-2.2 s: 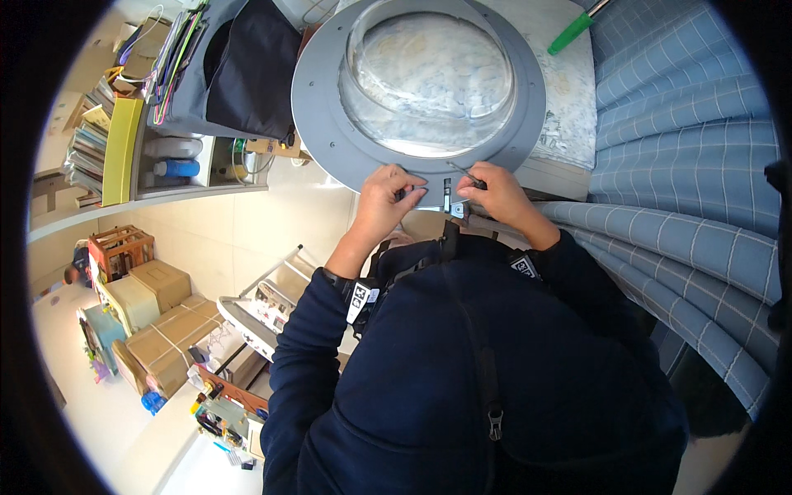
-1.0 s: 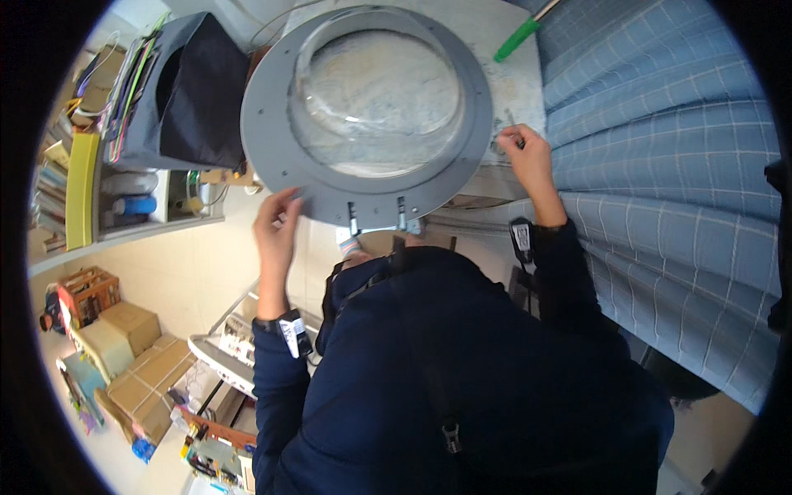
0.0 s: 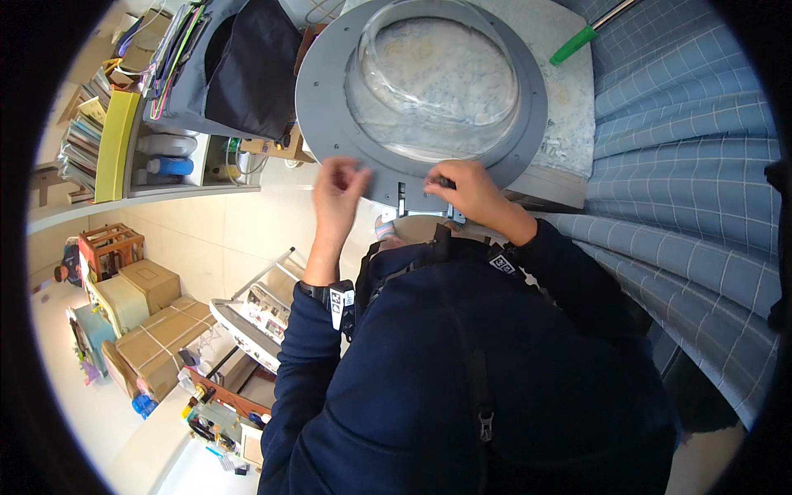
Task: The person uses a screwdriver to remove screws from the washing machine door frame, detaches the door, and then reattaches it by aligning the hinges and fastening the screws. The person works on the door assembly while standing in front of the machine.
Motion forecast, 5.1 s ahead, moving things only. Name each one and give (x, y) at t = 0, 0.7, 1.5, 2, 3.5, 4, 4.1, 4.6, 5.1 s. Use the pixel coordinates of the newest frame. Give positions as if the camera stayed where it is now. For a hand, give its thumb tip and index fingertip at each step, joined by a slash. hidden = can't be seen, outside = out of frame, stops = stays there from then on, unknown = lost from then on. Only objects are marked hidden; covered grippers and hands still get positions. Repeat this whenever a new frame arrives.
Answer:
black-handled screwdriver: (439, 181) (439, 186) (442, 195) (438, 192) (552, 136) (549, 133) (551, 132) (516, 155) (529, 155)
left hand: (370, 175)/(359, 167) (370, 174)/(375, 170) (383, 196)/(383, 189) (387, 203)/(390, 194) (355, 177)/(358, 173) stops
right hand: (430, 186)/(432, 175) (432, 200)/(433, 190) (434, 197)/(433, 191) (433, 200)/(432, 189) (545, 140)/(549, 135) (545, 137)/(548, 135) (546, 134)/(550, 133) (515, 158)/(517, 151) (524, 161)/(522, 149)

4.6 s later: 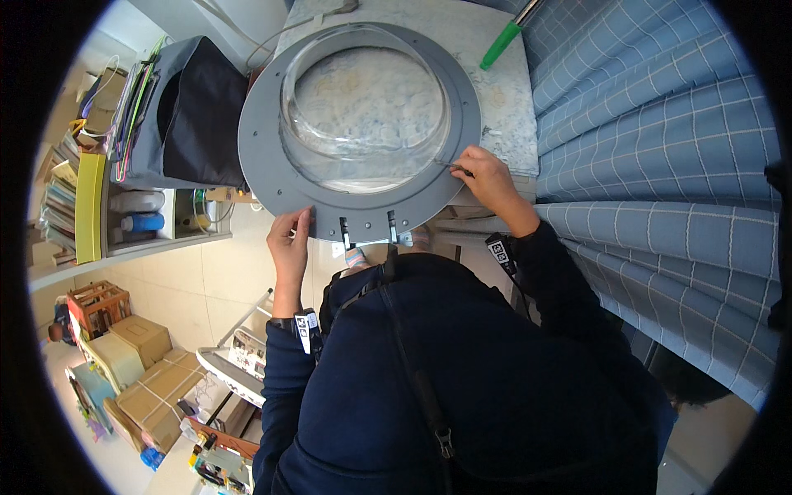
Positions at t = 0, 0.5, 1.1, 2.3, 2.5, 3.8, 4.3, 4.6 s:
black-handled screwdriver: (455, 168) (469, 166) (498, 151) (475, 105) (476, 112) (499, 128) (435, 21) (420, 41)
small silver screw: hidden hidden hidden hidden hidden hidden (424, 25) (416, 45)
right hand: (455, 172)/(457, 165) (465, 173)/(461, 161) (486, 160)/(484, 147) (467, 103)/(469, 99) (469, 111)/(468, 103) (492, 135)/(498, 135) (423, 29)/(427, 27) (417, 47)/(419, 45)

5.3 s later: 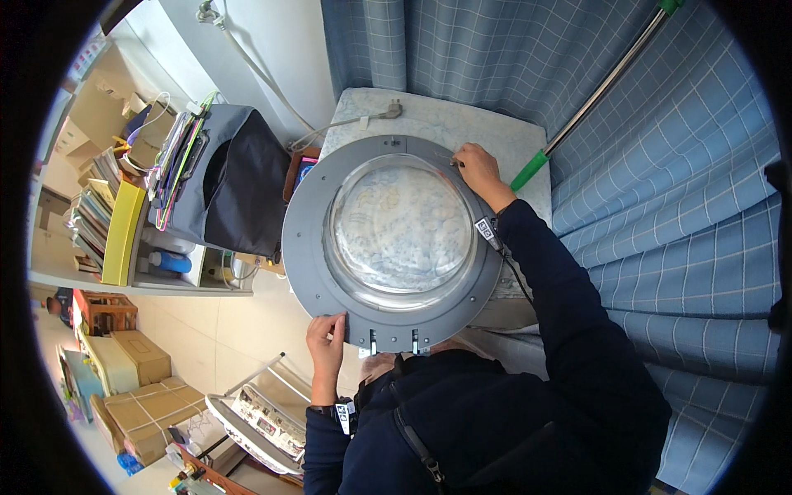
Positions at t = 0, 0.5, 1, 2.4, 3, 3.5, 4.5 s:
black-handled screwdriver: (457, 162) (459, 167) (459, 165) (511, 235) (526, 220) (423, 125) (405, 143)
small silver screw: hidden hidden hidden hidden hidden (410, 134) (395, 144)
left hand: (341, 319)/(342, 317) (341, 319)/(342, 316) (341, 317)/(342, 315) (291, 303)/(289, 294) (300, 287)/(290, 282) (298, 292)/(290, 299) (293, 294)/(284, 282)
right hand: (457, 165)/(454, 163) (460, 170)/(454, 164) (462, 167)/(453, 160) (506, 252)/(512, 247) (515, 232)/(516, 230) (414, 139)/(413, 137) (403, 151)/(404, 147)

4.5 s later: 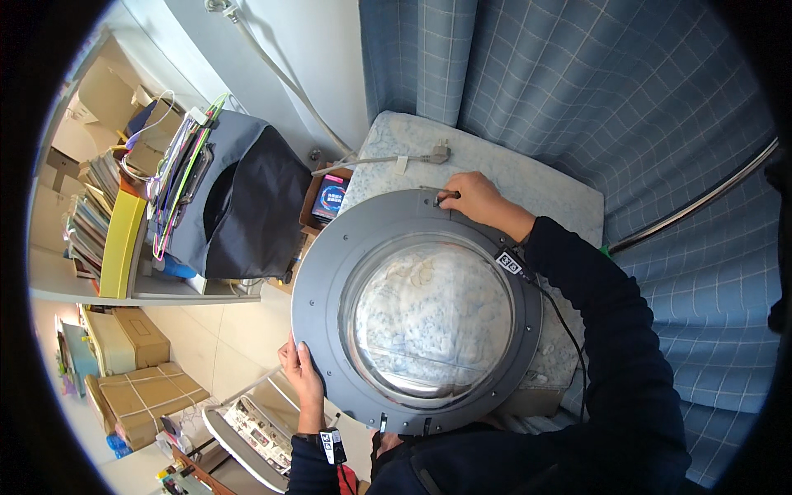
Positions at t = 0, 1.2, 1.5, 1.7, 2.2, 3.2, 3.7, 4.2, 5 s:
black-handled screwdriver: (448, 194) (453, 181) (457, 180) (467, 175) (584, 273) (547, 392) (563, 330) (581, 332) (367, 346)
left hand: (301, 346)/(292, 331) (302, 347)/(292, 332) (302, 343)/(293, 328) (303, 340)/(294, 327) (313, 336)/(301, 319) (325, 344)/(339, 346) (320, 346)/(332, 347) (328, 348)/(339, 350) (340, 353)/(355, 360)
right hand: (444, 204)/(445, 199) (442, 203)/(448, 198) (443, 201)/(450, 195) (457, 187)/(457, 182) (575, 270)/(575, 245) (547, 403)/(553, 390) (552, 340)/(560, 332) (568, 327)/(573, 325) (355, 353)/(360, 351)

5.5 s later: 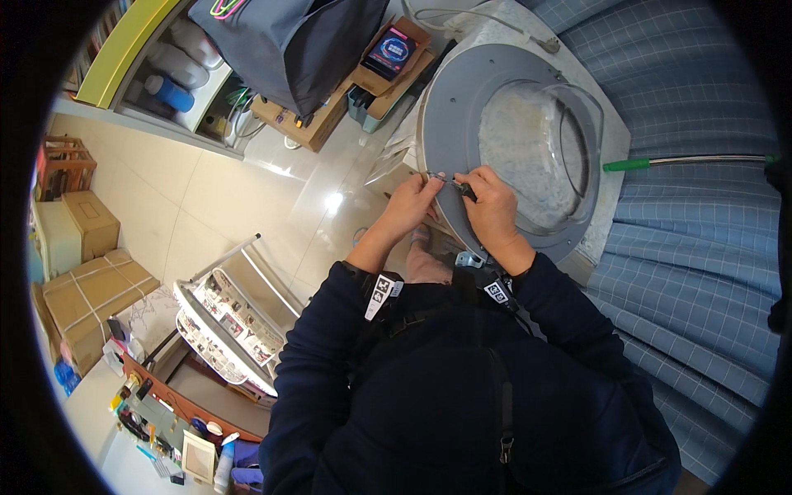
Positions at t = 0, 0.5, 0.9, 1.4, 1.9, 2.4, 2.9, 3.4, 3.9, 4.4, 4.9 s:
black-handled screwdriver: (460, 187) (622, 199) (597, 244) (580, 214) (577, 216) (583, 219) (645, 200) (458, 74) (454, 92) (457, 87) (466, 92)
left hand: (441, 175)/(436, 192) (455, 175)/(413, 174) (430, 172)/(398, 170) (422, 166)/(397, 162) (410, 165)/(383, 163) (418, 170)/(385, 162) (435, 172)/(403, 171) (452, 176)/(420, 174) (461, 181)/(427, 180) stops
right hand: (462, 190)/(459, 178) (600, 190)/(596, 182) (586, 242)/(588, 240) (568, 219)/(573, 216) (570, 220)/(574, 220) (572, 221)/(575, 220) (632, 193)/(631, 188) (453, 92)/(460, 87) (457, 102)/(460, 98) (457, 104)/(461, 96) (452, 109)/(463, 110)

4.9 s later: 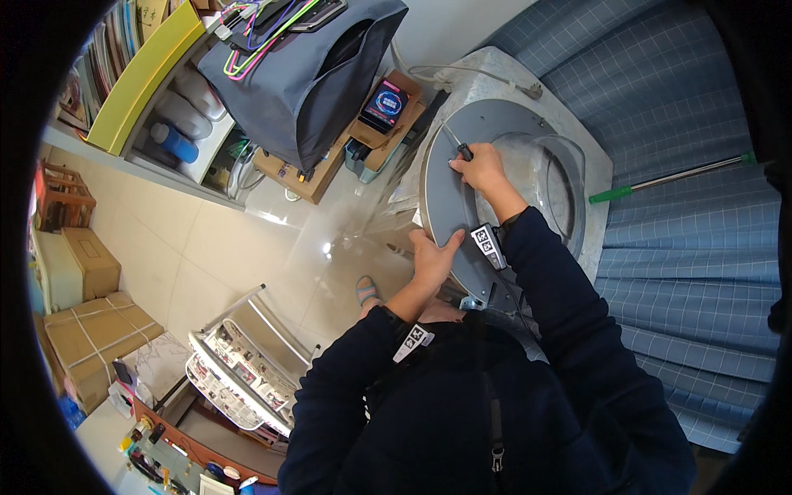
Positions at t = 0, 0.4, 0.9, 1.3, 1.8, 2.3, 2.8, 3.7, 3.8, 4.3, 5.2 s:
black-handled screwdriver: (462, 147) (458, 143) (455, 139) (523, 125) (585, 252) (575, 250) (539, 96) (467, 113) (466, 113) (459, 109) (469, 98)
left hand: (460, 231)/(430, 233) (459, 231)/(428, 232) (459, 230)/(428, 231) (452, 230)/(421, 226) (431, 226)/(401, 219) (423, 229)/(406, 224) (438, 239)/(411, 236) (441, 250)/(415, 245) stops
right hand: (450, 164)/(459, 164) (450, 160)/(458, 159) (447, 159)/(456, 157) (511, 133)/(514, 136) (573, 253)/(576, 251) (566, 254)/(568, 254) (539, 105)/(535, 100) (477, 124)/(472, 122) (477, 125)/(472, 123) (469, 125)/(468, 119) (476, 114)/(478, 112)

